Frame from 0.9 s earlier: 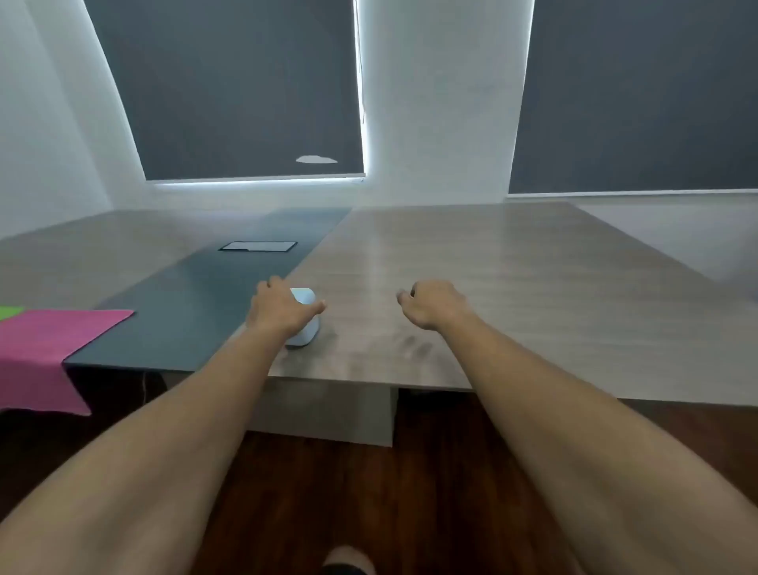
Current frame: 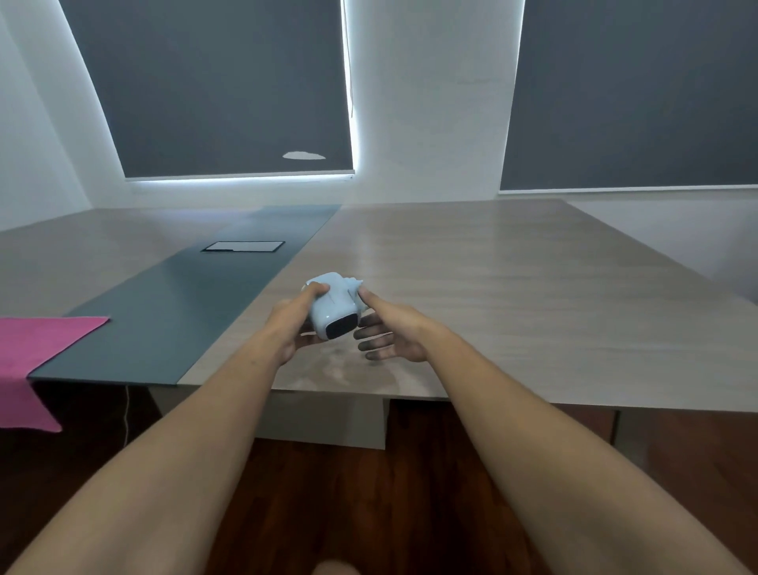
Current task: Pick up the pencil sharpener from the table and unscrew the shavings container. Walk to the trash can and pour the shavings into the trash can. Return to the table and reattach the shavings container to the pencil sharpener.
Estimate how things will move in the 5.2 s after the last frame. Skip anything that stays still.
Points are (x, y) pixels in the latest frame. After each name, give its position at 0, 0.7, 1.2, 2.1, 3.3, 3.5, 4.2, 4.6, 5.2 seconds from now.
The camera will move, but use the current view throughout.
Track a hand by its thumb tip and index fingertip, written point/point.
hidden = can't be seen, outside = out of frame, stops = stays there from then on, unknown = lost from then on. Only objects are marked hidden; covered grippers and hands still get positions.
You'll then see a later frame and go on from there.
light blue pencil sharpener: (334, 305) (349, 299) (347, 315) stops
translucent blue shavings container: (359, 303) (391, 306) (407, 314) (571, 314) outside outside outside outside outside
left hand: (330, 288)/(331, 297) (349, 288)/(347, 291) (359, 314)/(328, 295) (509, 275)/(484, 265) outside outside outside outside (745, 444)/(731, 446)
right hand: (357, 290)/(356, 329) (400, 290)/(394, 309) (418, 307)/(418, 312) (595, 305)/(592, 309) outside outside outside outside outside

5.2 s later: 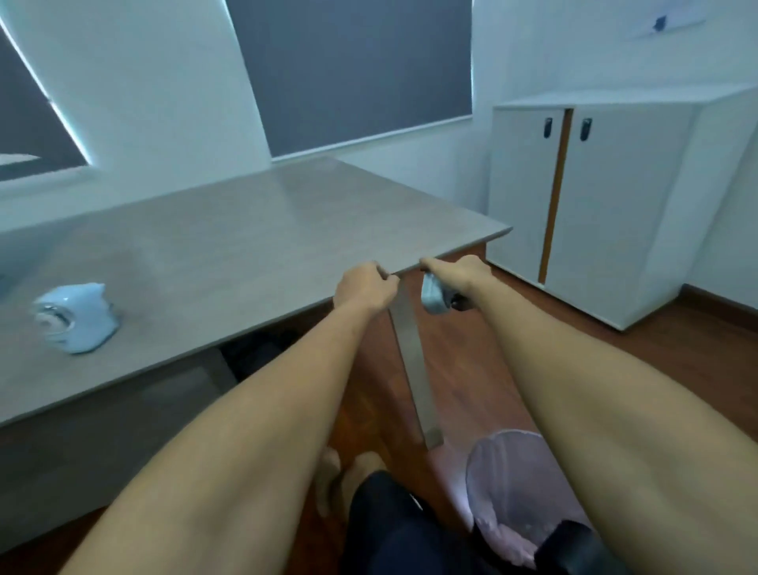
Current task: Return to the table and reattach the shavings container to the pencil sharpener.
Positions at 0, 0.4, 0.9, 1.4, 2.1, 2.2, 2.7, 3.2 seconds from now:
light blue pencil sharpener: (77, 318) (77, 318) (80, 314) (89, 321) (84, 303) (83, 302) (97, 283) (97, 289)
translucent blue shavings container: (436, 294) (287, 263) (129, 285) (121, 296) (109, 286) (107, 284) (97, 277) hidden
left hand: (393, 277)/(391, 283) (213, 257)/(208, 259) (38, 298)/outside (69, 308)/(27, 317) (35, 292)/(36, 296) (32, 293)/(35, 295) (39, 271)/(48, 273) (53, 278)/(36, 284)
right hand: (416, 261)/(436, 284) (270, 234)/(290, 251) (123, 264)/(141, 272) (114, 277)/(132, 282) (112, 268)/(125, 277) (111, 265)/(121, 274) (82, 264)/(107, 267) (77, 280)/(103, 285)

